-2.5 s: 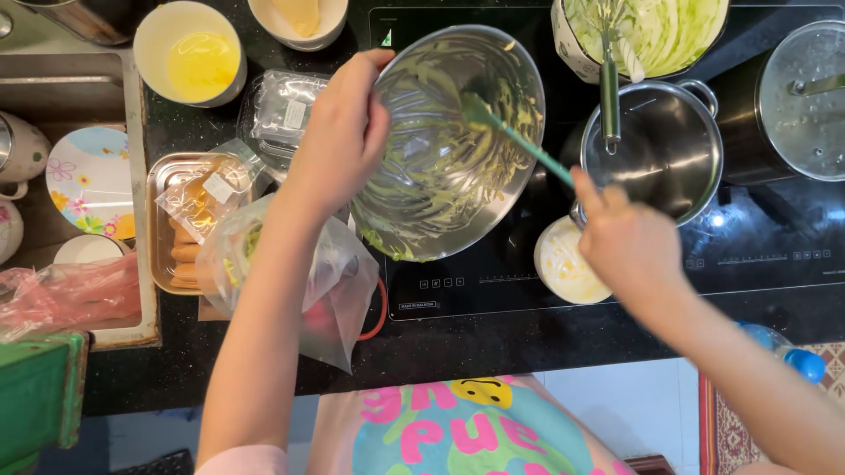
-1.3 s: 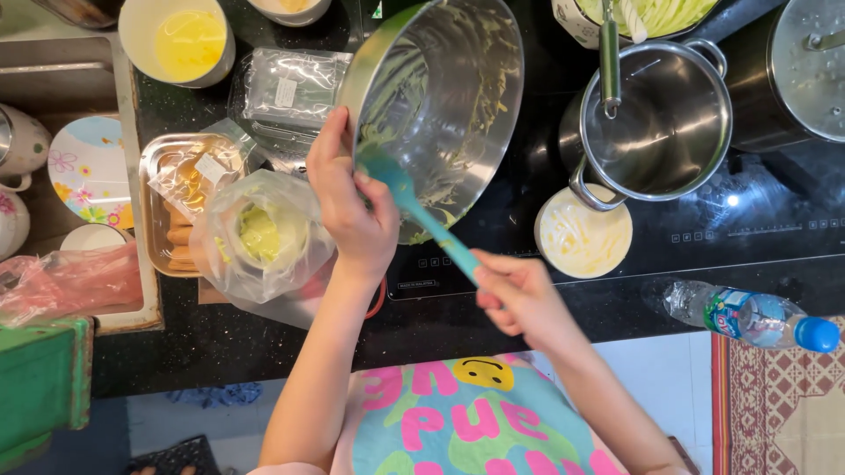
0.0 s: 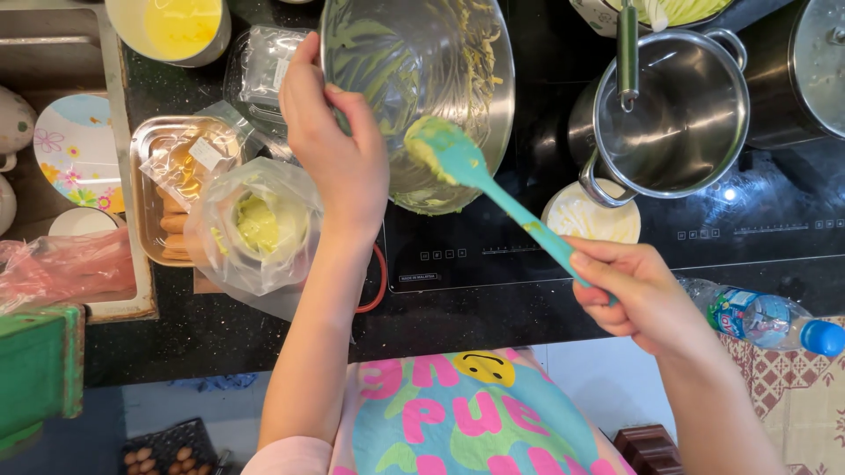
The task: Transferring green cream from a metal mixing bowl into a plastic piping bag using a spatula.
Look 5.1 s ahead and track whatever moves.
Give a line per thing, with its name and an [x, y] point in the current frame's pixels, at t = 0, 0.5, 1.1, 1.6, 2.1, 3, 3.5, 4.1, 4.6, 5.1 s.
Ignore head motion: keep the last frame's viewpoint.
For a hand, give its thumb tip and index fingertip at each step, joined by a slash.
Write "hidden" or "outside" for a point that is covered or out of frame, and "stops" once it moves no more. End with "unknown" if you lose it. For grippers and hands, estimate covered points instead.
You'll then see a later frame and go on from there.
metal mixing bowl: [417, 92] [406, 93] [405, 95] [405, 96] [410, 94] [431, 89] [432, 77] [449, 75] [447, 78] [441, 92]
teal silicone spatula: [508, 205] [475, 204] [501, 240] [550, 254] [555, 207] [526, 224] [541, 266] [532, 229] [528, 234] [561, 194]
left hand: [338, 91]/[321, 49] [318, 85]/[305, 42] [311, 74]/[307, 43] [305, 69]/[307, 40] [318, 66]/[316, 36] [361, 22]/[355, 27] outside/[336, 7] [370, 23]/[364, 26] [389, 14]/[387, 13] unknown
right hand: [579, 266]/[552, 245] [529, 278]/[521, 243] [573, 314]/[562, 270] [622, 313]/[614, 277] [615, 266]/[608, 239] [612, 270]/[584, 251] [645, 292]/[611, 273] [621, 265]/[600, 242] [615, 269]/[597, 244] [639, 255]/[629, 228]

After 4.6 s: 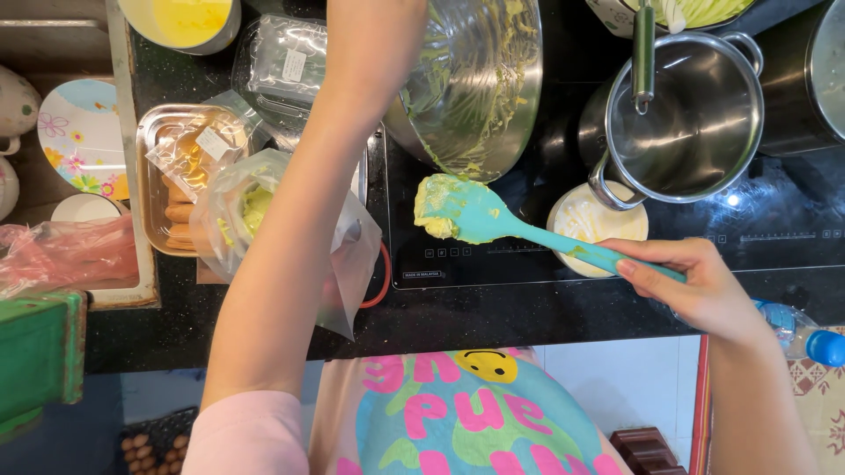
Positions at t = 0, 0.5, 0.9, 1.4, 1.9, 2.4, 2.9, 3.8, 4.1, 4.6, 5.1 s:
metal mixing bowl: [459, 73] [453, 88] [445, 106] [438, 116] [437, 115] [433, 122] [436, 123] [444, 111] stops
teal silicone spatula: [535, 235] [571, 195] [530, 154] [469, 219] [440, 256] [510, 168] [486, 247] [522, 190] [535, 183] [532, 184] [534, 145]
right hand: [623, 273]/[606, 247] [648, 260]/[639, 232] [573, 219]/[573, 189] [508, 274]/[505, 248] [481, 311]/[470, 287] [550, 235]/[541, 209] [531, 308]/[525, 290] [578, 255]/[558, 233] [588, 246]/[569, 223] [584, 253]/[575, 226] [587, 218]/[584, 183]

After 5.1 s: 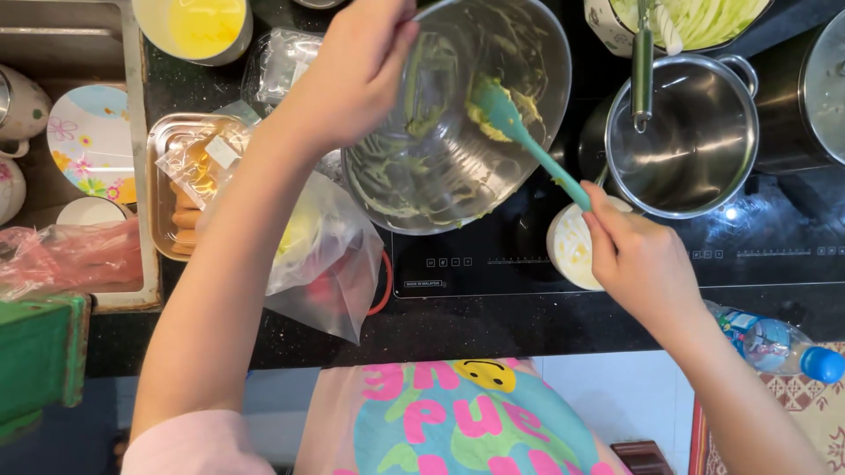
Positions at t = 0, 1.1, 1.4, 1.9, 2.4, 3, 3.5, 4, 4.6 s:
metal mixing bowl: [456, 116] [462, 143] [467, 134] [452, 143] [447, 142] [400, 122] [433, 150] [451, 149] [462, 160]
teal silicone spatula: [536, 150] [451, 295] [461, 294] [513, 183] [440, 249] [407, 244] [511, 194] [476, 226] [445, 215]
left hand: [410, 30]/[411, 17] [400, 136]/[406, 95] [399, 153]/[409, 125] [359, 160]/[370, 161] [348, 172]/[358, 164] [373, 228]/[371, 223] [353, 219]/[355, 215] [377, 213]/[379, 215] [382, 222]/[382, 224]
right hand: [588, 221]/[584, 187] [477, 344]/[468, 320] [491, 328]/[477, 298] [536, 256]/[541, 229] [473, 306]/[470, 284] [451, 290]/[433, 263] [529, 254]/[526, 224] [509, 284]/[507, 259] [484, 263]/[475, 238]

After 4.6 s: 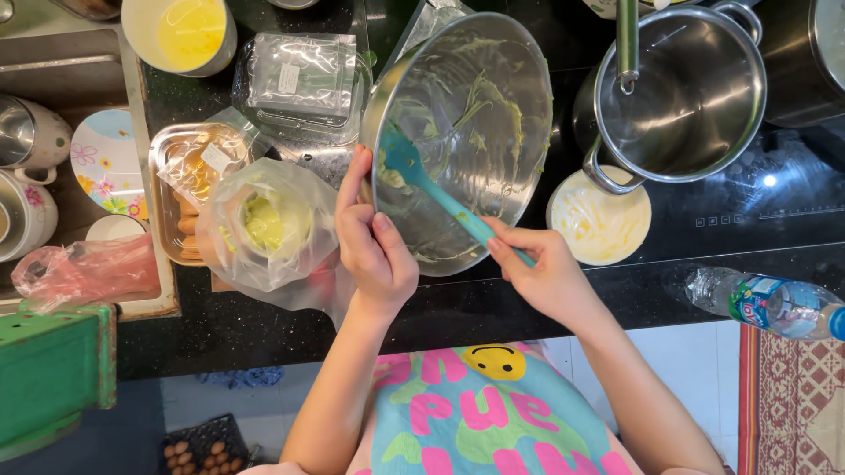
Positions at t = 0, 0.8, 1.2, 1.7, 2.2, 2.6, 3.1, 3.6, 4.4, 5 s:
metal mixing bowl: [457, 142] [454, 140] [456, 144] [465, 149] [464, 152] [464, 154] [461, 149] [461, 150] [448, 158] [446, 159]
teal silicone spatula: [446, 201] [485, 205] [496, 186] [501, 184] [512, 201] [490, 178] [463, 192] [471, 194] [493, 191] [515, 200]
left hand: [376, 210]/[377, 212] [357, 188]/[362, 192] [358, 187]/[363, 192] [367, 184]/[370, 187] [370, 184]/[372, 187] [370, 183]/[372, 187] [362, 175]/[365, 177] [363, 176]/[365, 179] [350, 171]/[351, 178] [352, 173]/[350, 177]
right hand: [489, 247]/[479, 221] [542, 260]/[531, 234] [549, 253]/[546, 226] [556, 259]/[551, 228] [564, 262]/[558, 239] [535, 240]/[533, 213] [523, 247]/[510, 217] [530, 249]/[518, 220] [556, 260]/[546, 229] [568, 261]/[559, 233]

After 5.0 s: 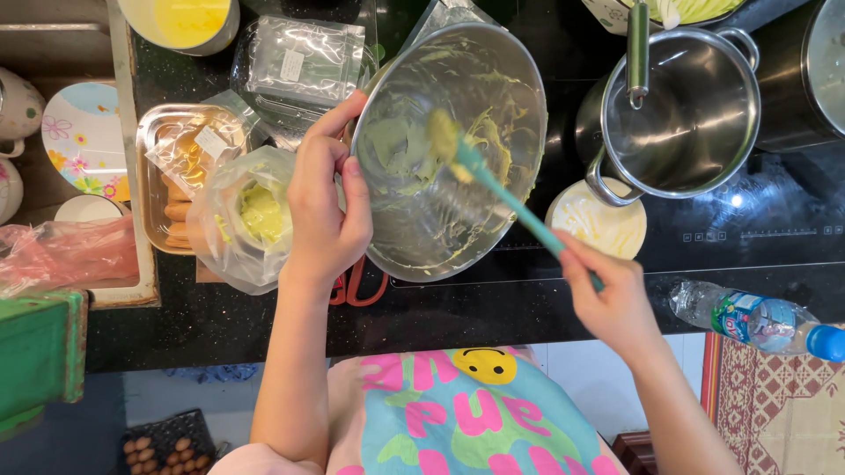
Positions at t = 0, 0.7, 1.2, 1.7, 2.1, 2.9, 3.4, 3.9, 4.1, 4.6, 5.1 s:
metal mixing bowl: [449, 152] [454, 151] [462, 153] [460, 150] [457, 150] [465, 155] [453, 162] [454, 164] [451, 161] [447, 165] [426, 146]
teal silicone spatula: [508, 199] [481, 222] [485, 238] [496, 229] [523, 224] [527, 209] [539, 168] [475, 237] [455, 234] [425, 204] [471, 208]
left hand: [351, 159]/[350, 163] [363, 158]/[362, 162] [376, 156]/[374, 157] [372, 153]/[369, 155] [369, 156]/[368, 157] [373, 160]/[371, 162] [380, 136]/[381, 120] [370, 148]/[374, 146] [367, 150]/[371, 145] [350, 158]/[354, 155] [322, 151]/[324, 155]
right hand: [556, 261]/[549, 233] [529, 285]/[521, 254] [529, 306]/[522, 270] [557, 302]/[545, 265] [567, 283]/[562, 246] [563, 261]/[561, 229] [599, 234]/[586, 199] [513, 280]/[505, 257] [485, 270]/[476, 246] [460, 241]/[444, 217] [511, 258]/[499, 232]

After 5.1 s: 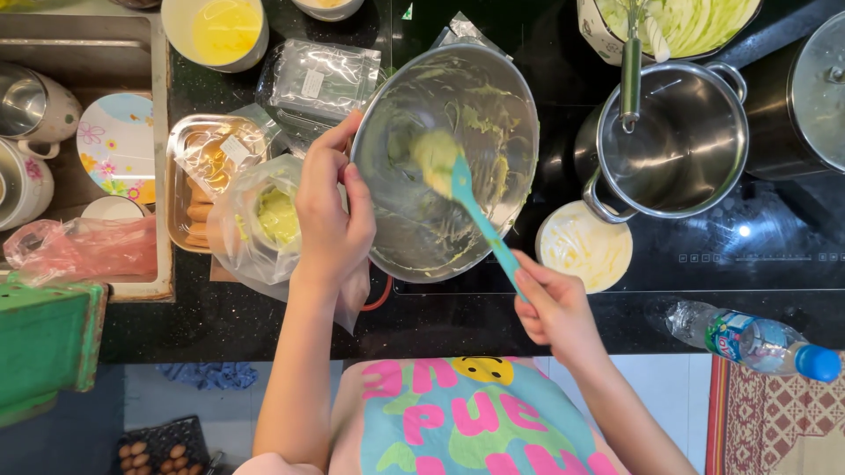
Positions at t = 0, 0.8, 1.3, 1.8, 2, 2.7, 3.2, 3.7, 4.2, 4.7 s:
metal mixing bowl: [445, 164] [464, 164] [468, 168] [466, 167] [461, 169] [454, 164] [457, 172] stops
teal silicone spatula: [483, 224] [480, 220] [468, 194] [481, 210] [509, 211] [546, 197] [578, 131] [506, 105] [444, 262] [488, 236]
left hand: [350, 165]/[352, 169] [382, 163]/[382, 157] [384, 169]/[384, 163] [375, 164]/[375, 164] [370, 163]/[369, 162] [372, 140]/[379, 116] [383, 146]/[394, 117] [385, 151]/[396, 116] [378, 147]/[386, 127] [365, 152]/[367, 149]
right hand: [521, 274]/[509, 249] [514, 253]/[502, 237] [493, 232]/[487, 209] [514, 252]/[507, 225] [549, 254]/[539, 232] [583, 229]/[570, 208] [625, 156]/[620, 132] [556, 141]/[557, 117] [514, 304]/[471, 264] [549, 290]/[538, 246]

